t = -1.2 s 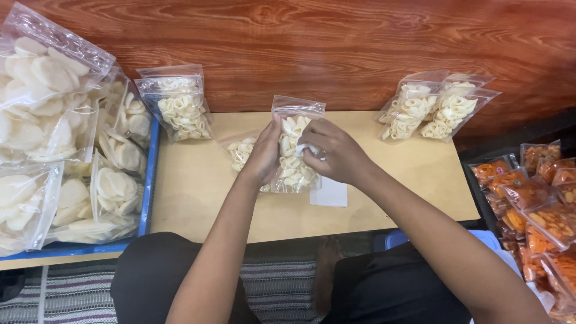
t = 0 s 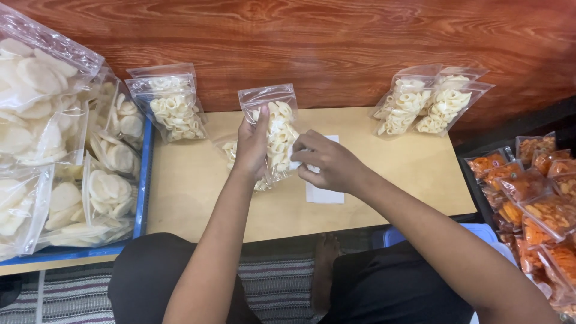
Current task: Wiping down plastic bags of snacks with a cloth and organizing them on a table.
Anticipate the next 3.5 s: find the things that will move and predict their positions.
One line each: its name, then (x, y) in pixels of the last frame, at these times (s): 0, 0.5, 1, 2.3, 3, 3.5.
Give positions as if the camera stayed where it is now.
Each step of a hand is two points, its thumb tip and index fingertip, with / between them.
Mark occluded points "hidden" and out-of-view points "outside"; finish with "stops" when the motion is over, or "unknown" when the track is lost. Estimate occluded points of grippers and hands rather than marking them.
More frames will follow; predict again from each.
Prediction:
clear bag of ring snacks: (275, 133) (284, 137) (291, 140) (296, 150) (292, 163) (290, 167)
small crumpled white cloth: (302, 165) (310, 137) (329, 113) (297, 136) (318, 134) (313, 132)
left hand: (263, 110)/(266, 107) (272, 110)/(276, 106) (281, 115)/(288, 114) (265, 116)/(302, 114) (272, 109)/(306, 130) (287, 113)/(295, 126)
right hand: (302, 160)/(294, 163) (310, 138)/(300, 136) (329, 117)/(323, 108) (291, 140)/(289, 131) (310, 129)/(313, 127) (302, 128)/(307, 128)

